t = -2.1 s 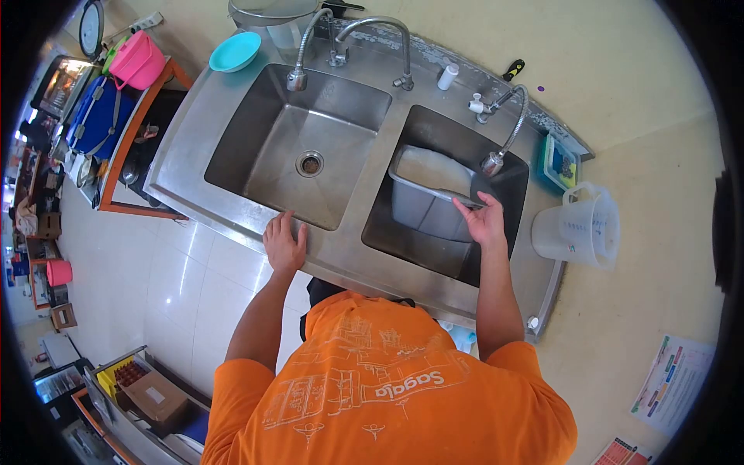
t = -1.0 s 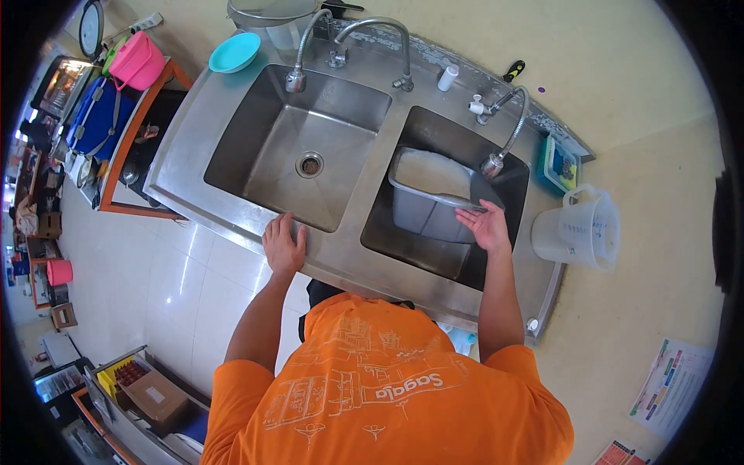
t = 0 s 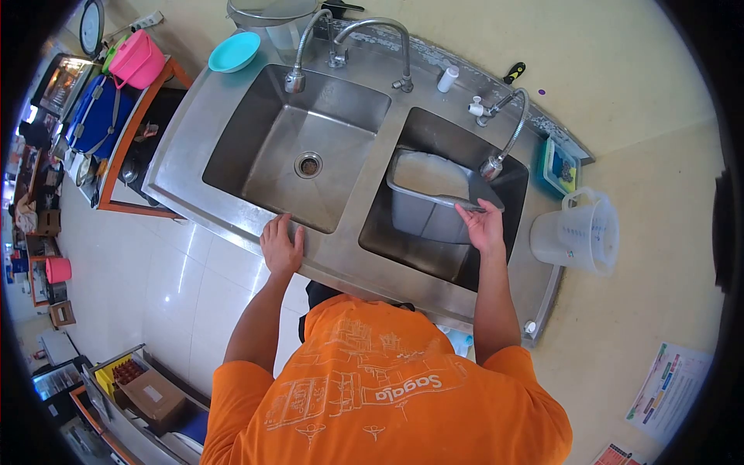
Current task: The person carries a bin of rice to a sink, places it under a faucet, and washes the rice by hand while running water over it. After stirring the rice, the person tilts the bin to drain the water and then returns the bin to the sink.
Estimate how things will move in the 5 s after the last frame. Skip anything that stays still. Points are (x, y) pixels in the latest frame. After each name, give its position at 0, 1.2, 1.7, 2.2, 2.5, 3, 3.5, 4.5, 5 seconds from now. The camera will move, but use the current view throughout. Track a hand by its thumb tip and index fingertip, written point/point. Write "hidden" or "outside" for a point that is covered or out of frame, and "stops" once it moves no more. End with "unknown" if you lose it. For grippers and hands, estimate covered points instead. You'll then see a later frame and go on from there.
gray plastic bin of rice: (442, 195) (440, 193) (440, 192) (441, 191) (441, 192) (442, 191) (442, 193) (426, 200) (424, 200)
right hand: (480, 200)/(470, 197) (475, 194)/(470, 190) (469, 197)/(471, 191) (466, 196)/(473, 197) (465, 197)/(474, 204) (468, 194)/(474, 210) (468, 202)/(486, 211) (436, 241)/(426, 217) (424, 261)/(416, 241)

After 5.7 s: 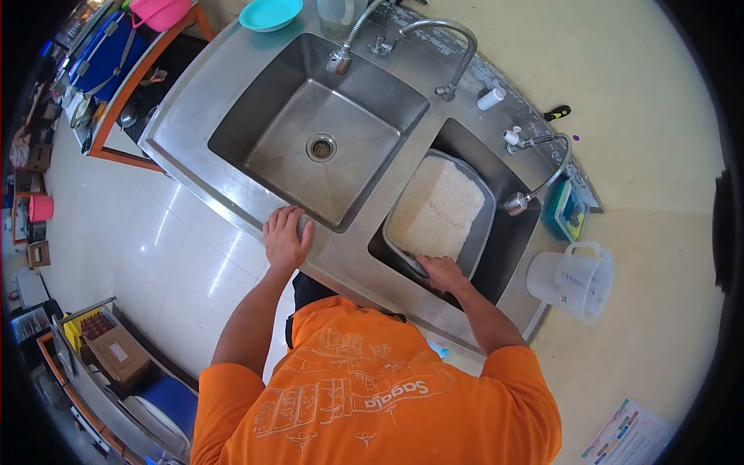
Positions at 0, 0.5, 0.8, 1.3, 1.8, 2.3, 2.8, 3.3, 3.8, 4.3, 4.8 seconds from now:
flexible chrome spray faucet: (552, 180) (552, 180) (552, 180) (552, 180) (552, 180) (552, 180) (552, 180) (552, 180) (552, 180) (536, 165) (526, 150)
right hand: (427, 282)/(424, 263) (420, 279)/(418, 262) (418, 279)/(416, 262) (419, 278)/(417, 263) (439, 230)/(435, 217) (493, 126)/(517, 114) (494, 114)/(521, 110) (478, 122)/(491, 110) (489, 209)/(478, 208) (499, 174)/(512, 168) (484, 155)/(504, 151)

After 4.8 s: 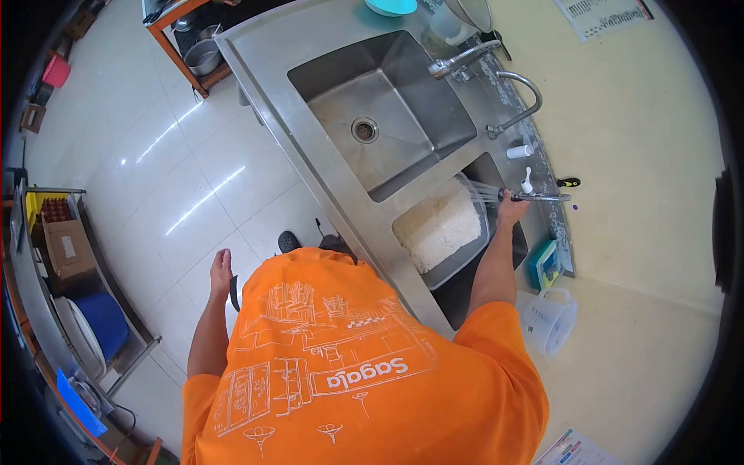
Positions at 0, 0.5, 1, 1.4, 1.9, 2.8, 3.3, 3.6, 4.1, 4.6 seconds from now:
flexible chrome spray faucet: (539, 198) (540, 210) (541, 203) (540, 197) (541, 203) (544, 216) (545, 227) (533, 229) (549, 218) (549, 218)
left hand: (226, 253)/(228, 253) (225, 273)/(227, 276) (230, 250)/(232, 250) (241, 281)/(243, 284) (245, 250)/(245, 251) (257, 242)/(257, 246) (254, 252)/(258, 255) (256, 239)/(256, 240) (263, 202)/(260, 194) (339, 156)/(336, 133)
right hand: (505, 190)/(521, 194) (508, 211)/(519, 208) (510, 200)/(521, 201) (508, 190)/(516, 193) (509, 198)/(515, 202) (516, 221)/(521, 220) (510, 226)/(522, 224) (513, 217)/(532, 213) (483, 228)/(493, 218) (446, 226)/(446, 220)

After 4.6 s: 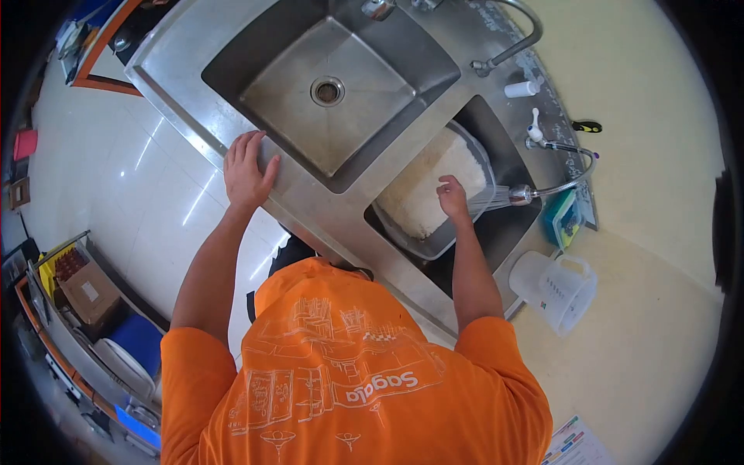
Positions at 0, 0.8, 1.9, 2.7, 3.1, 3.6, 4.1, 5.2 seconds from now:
right hand: (439, 189)/(439, 180) (431, 152)/(432, 145) (417, 168)/(419, 162) (434, 156)/(438, 159) (415, 199)/(428, 176) (408, 182)/(418, 175) (420, 197)/(420, 184) (458, 179)/(465, 174)

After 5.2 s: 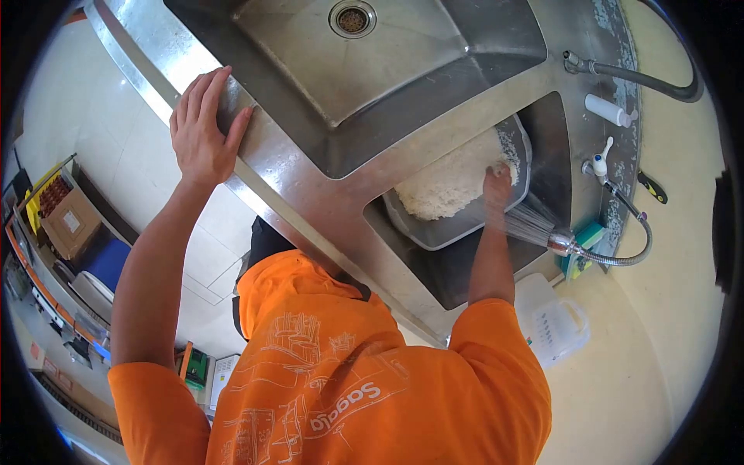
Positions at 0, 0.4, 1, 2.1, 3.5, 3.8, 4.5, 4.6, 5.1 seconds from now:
right hand: (489, 168)/(498, 163) (503, 149)/(501, 151) (506, 150)/(500, 146) (474, 111)/(477, 105) (499, 171)/(504, 174) (462, 144)/(467, 145) (427, 137)/(435, 129) (432, 140)/(439, 131) (424, 170)/(430, 162)

